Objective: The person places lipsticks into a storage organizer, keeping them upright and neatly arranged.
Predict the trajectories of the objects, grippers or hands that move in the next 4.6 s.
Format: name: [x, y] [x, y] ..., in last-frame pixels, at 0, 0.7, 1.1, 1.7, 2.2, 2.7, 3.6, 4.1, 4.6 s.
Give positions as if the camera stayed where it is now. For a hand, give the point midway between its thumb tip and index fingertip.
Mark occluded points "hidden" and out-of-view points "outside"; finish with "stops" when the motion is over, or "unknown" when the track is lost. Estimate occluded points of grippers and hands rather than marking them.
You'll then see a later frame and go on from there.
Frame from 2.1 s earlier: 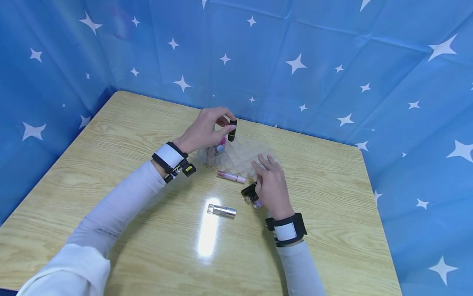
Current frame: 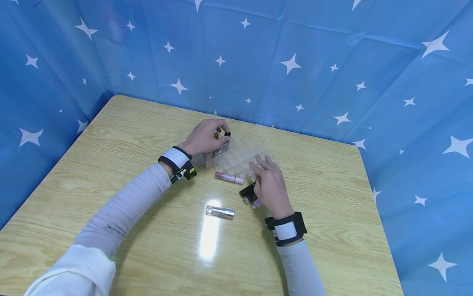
left hand: [229, 137] [229, 136] [229, 134] [220, 153] [222, 171] [229, 183] [226, 184] [223, 183] [231, 185]
right hand: [253, 168] [253, 168] [253, 168] [252, 168] [252, 168] [245, 174] [238, 181] [239, 179] [237, 177]

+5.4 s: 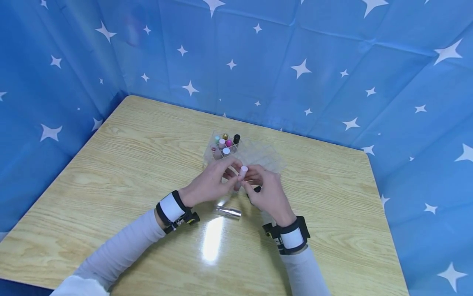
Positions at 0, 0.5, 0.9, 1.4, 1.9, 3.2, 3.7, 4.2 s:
pink lip gloss with pale cap: [241, 177] [240, 178] [237, 168] [235, 149] [235, 141] [234, 146] stops
left hand: [243, 173] [242, 173] [238, 163] [237, 143] [236, 135] [237, 144] stops
right hand: [241, 175] [239, 178] [250, 171] [262, 171] stops

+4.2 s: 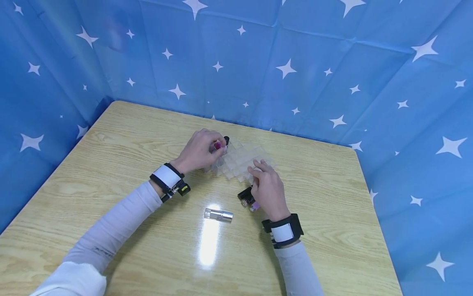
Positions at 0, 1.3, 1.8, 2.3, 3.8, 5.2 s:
silver metallic lipstick: [219, 215] [219, 215] [219, 215] [217, 214] [223, 193] [226, 178]
left hand: [225, 148] [217, 187] [209, 201] [205, 215] [221, 194] [201, 157]
right hand: [252, 172] [249, 172] [222, 197] [219, 217] [222, 197] [223, 172]

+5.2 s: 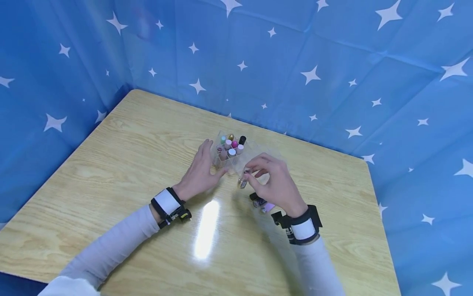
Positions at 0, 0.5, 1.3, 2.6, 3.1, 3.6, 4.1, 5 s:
silver metallic lipstick: [245, 178] [250, 161] [249, 141] [246, 146] stops
left hand: [219, 155] [220, 154] [219, 155] [218, 155] [218, 155] [218, 155] [219, 152] [239, 177]
right hand: [244, 173] [250, 154] [250, 134] [245, 143] [244, 144] [245, 145] [251, 153] [269, 183]

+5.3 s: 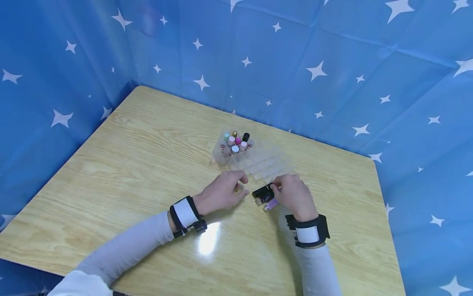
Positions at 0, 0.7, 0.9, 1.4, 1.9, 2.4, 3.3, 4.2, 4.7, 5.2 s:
black lipstick with thin gold band: [263, 190] [255, 191] [254, 191] [253, 186] [253, 182] [251, 181] [252, 180] [257, 152] [257, 141] [260, 135]
left hand: [246, 188] [247, 196] [246, 194] [248, 185] [250, 185] [250, 187] [248, 182] [223, 149] stops
right hand: [270, 187] [262, 190] [261, 191] [251, 188] [251, 185] [249, 183] [252, 175] [259, 147] [259, 135] [262, 129]

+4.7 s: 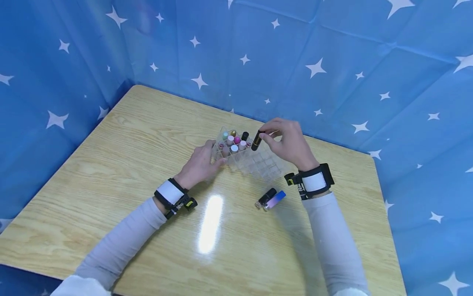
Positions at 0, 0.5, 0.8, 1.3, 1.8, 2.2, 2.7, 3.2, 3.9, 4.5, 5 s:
black lipstick with rose-gold base: [266, 198] [266, 198] [266, 198] [266, 198] [266, 198] [266, 198] [266, 198] [266, 198] [266, 198] [259, 197] [254, 195]
left hand: [221, 150] [221, 150] [221, 150] [221, 151] [220, 151] [220, 151] [221, 150] [225, 147] [245, 184] [246, 194] [244, 197]
right hand: [259, 134] [261, 128] [261, 129] [257, 135] [255, 139] [255, 141] [260, 141] [263, 166] [258, 203] [251, 200] [244, 197]

